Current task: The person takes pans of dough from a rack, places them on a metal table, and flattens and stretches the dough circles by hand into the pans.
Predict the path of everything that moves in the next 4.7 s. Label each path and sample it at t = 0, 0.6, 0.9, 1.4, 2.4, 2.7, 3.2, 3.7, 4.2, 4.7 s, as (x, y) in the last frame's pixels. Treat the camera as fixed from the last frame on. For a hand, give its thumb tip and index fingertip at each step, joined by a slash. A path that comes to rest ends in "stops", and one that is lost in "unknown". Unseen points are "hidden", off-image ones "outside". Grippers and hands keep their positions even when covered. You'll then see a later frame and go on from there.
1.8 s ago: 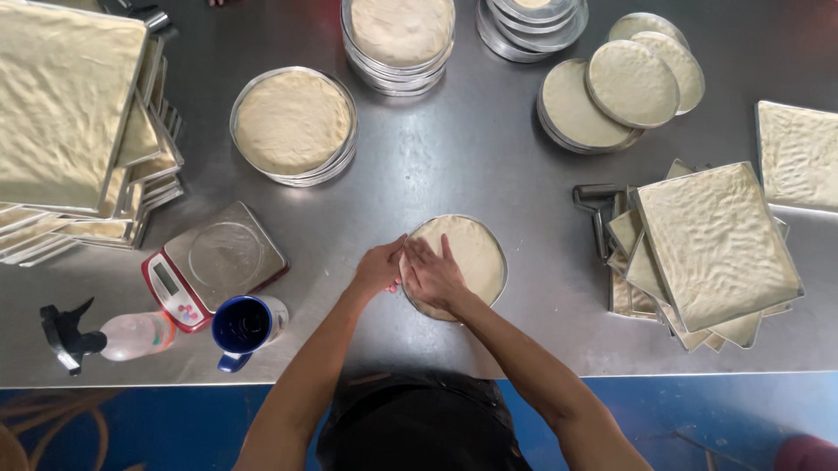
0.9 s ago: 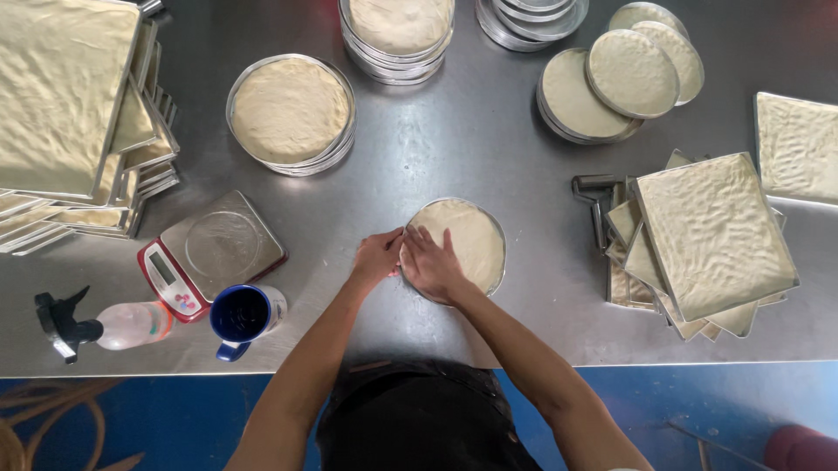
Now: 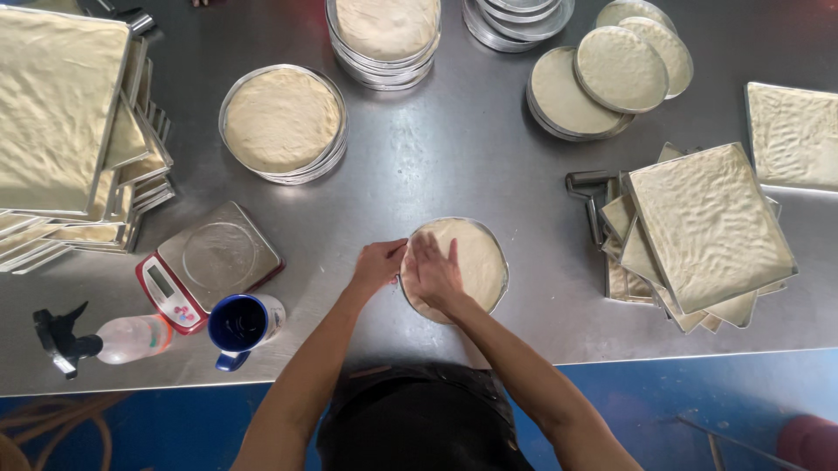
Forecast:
left hand: (405, 249)/(408, 244) (405, 245)/(408, 241) (406, 247)/(411, 243) (407, 247)/(411, 243) (411, 243)/(416, 240) (410, 251)/(411, 250) (414, 249)/(419, 249) (413, 248)/(418, 236) (414, 248)/(406, 227) (414, 248)/(420, 239)
right hand: (409, 261)/(417, 238) (407, 268)/(411, 244) (411, 259)/(417, 236) (408, 273)/(411, 246) (412, 260)/(416, 237) (410, 283)/(409, 263) (418, 269)/(422, 243) (411, 284)/(413, 257) (424, 256)/(426, 235) (414, 270)/(420, 242)

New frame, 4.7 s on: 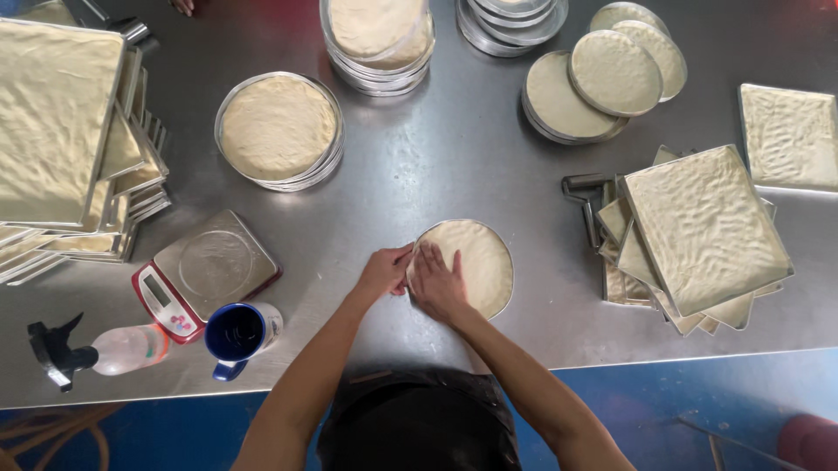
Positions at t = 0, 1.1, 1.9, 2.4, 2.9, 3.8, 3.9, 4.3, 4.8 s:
right hand: (412, 277)/(417, 249) (405, 293)/(414, 263) (413, 277)/(416, 250) (417, 263)/(428, 238) (403, 290)/(409, 261) (409, 285)/(413, 255) (407, 287)/(410, 260) (428, 259)/(428, 241) (506, 283)/(512, 275)

